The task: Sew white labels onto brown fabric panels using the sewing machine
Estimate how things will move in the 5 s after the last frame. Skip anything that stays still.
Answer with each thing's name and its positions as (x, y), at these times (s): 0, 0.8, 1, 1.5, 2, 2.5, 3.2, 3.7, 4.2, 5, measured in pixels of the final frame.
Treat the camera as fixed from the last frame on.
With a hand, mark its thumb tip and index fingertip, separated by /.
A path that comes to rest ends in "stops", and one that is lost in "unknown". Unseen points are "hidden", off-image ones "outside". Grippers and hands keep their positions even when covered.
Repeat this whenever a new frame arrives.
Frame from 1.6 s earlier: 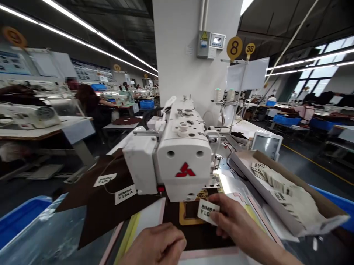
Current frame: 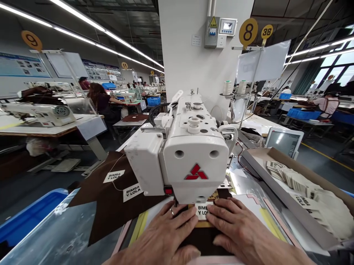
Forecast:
white printed label: (203, 211) (196, 212) (197, 210) (196, 209) (197, 211) stops
brown fabric panel: (203, 230) (198, 231) (198, 230) (198, 230) (197, 229) (198, 233) (199, 235) (199, 234) (196, 230) (193, 231)
left hand: (193, 252)/(201, 218) (188, 243)/(203, 216) (194, 245)/(205, 220) (193, 246)/(204, 223) (197, 242)/(204, 226) (189, 227)/(201, 217) (194, 233)/(202, 225) (191, 238)/(202, 226) (174, 236)/(187, 226) (170, 241)/(185, 226)
right hand: (212, 241)/(205, 219) (201, 252)/(193, 216) (202, 249)/(194, 217) (200, 243)/(193, 215) (198, 241)/(194, 219) (201, 236)/(193, 218) (204, 244)/(198, 224) (203, 243)/(196, 222) (205, 247)/(194, 218) (201, 246)/(194, 221)

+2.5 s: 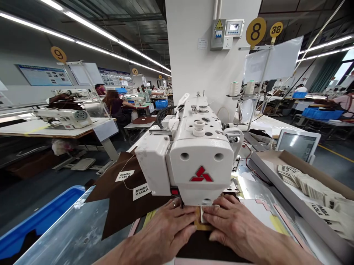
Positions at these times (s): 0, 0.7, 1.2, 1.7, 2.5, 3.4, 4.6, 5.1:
white printed label: (203, 214) (203, 214) (203, 213) (205, 214) (204, 214) (205, 214) (200, 206) (203, 207)
brown fabric panel: (204, 234) (204, 236) (204, 236) (202, 233) (200, 231) (200, 232) (198, 218) (200, 220)
left hand: (195, 228)/(207, 219) (200, 235)/(208, 227) (197, 239)/(208, 228) (180, 236)/(193, 227) (176, 240)/(191, 227) (177, 243)/(191, 229) (179, 221)/(191, 212) (179, 222)/(191, 212)
right hand: (207, 238)/(199, 219) (210, 246)/(204, 226) (209, 246)/(202, 223) (211, 249)/(200, 219) (207, 248)/(200, 222) (206, 247)/(198, 222) (208, 223)/(200, 210) (208, 224)/(200, 209)

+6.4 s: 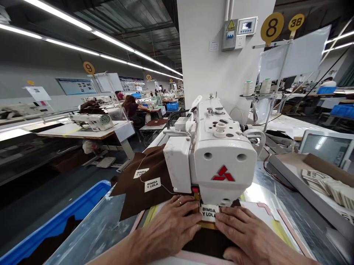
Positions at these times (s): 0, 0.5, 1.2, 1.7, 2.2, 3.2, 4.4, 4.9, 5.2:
white printed label: (210, 213) (210, 214) (216, 211) (217, 212) (215, 212) (217, 213) (215, 213) (213, 204) (213, 205)
brown fabric panel: (208, 230) (210, 232) (217, 230) (215, 234) (214, 231) (215, 229) (218, 231) (218, 215) (217, 217)
left hand: (197, 225)/(203, 221) (198, 230)/(208, 222) (213, 245)/(224, 216) (212, 240)/(222, 221) (210, 244)/(222, 221) (208, 242)/(221, 220) (203, 239)/(219, 219) (204, 220)/(213, 206) (205, 222)/(214, 206)
right hand: (225, 257)/(213, 226) (227, 258)/(218, 229) (226, 258)/(218, 228) (225, 250)/(218, 225) (223, 252)/(219, 223) (239, 258)/(232, 228) (250, 240)/(243, 222) (251, 238)/(244, 221) (255, 240)/(245, 222)

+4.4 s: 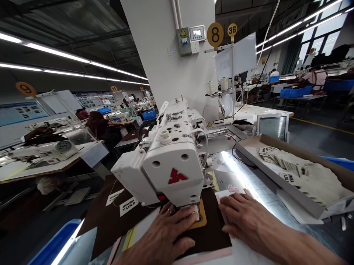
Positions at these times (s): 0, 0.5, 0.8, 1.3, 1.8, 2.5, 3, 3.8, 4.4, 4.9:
white printed label: (195, 213) (192, 205) (192, 205) (188, 207) (199, 209) (196, 226) (177, 249) (174, 254) stops
brown fabric panel: (198, 229) (197, 214) (196, 216) (192, 219) (202, 227) (194, 237) (165, 263) outside outside outside
left hand: (186, 242)/(198, 217) (185, 224)/(192, 207) (186, 226)/(193, 206) (170, 245)/(178, 220) outside/(189, 242) outside (158, 255)/(150, 249) outside outside outside
right hand: (225, 226)/(218, 212) (227, 223)/(219, 210) (230, 224)/(220, 211) (231, 222)/(223, 219) (222, 250)/(217, 240) (207, 252)/(206, 248) outside outside outside outside

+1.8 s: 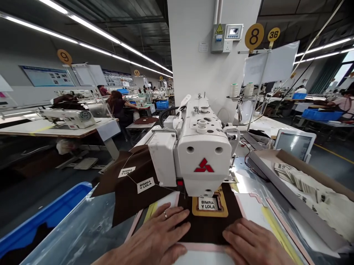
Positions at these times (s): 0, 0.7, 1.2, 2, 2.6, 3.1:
white printed label: (208, 203) (203, 217) (181, 233) (179, 236) stops
brown fabric panel: (208, 220) (200, 227) (168, 242) (166, 253) stops
left hand: (181, 250)/(193, 230) (176, 251)/(180, 261) (162, 233)/(155, 225) (177, 244)/(161, 254) (167, 251)/(162, 253) (162, 249)/(156, 251)
right hand: (229, 246)/(222, 236) (212, 244)/(210, 241) (188, 264)/outside outside outside outside

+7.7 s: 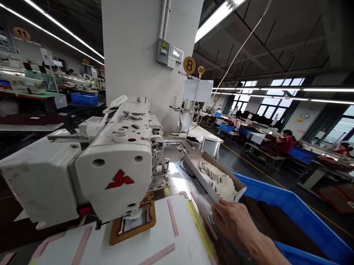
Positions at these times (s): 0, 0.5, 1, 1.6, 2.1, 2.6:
right hand: (217, 206)/(220, 218) (163, 262)/(153, 256) unknown

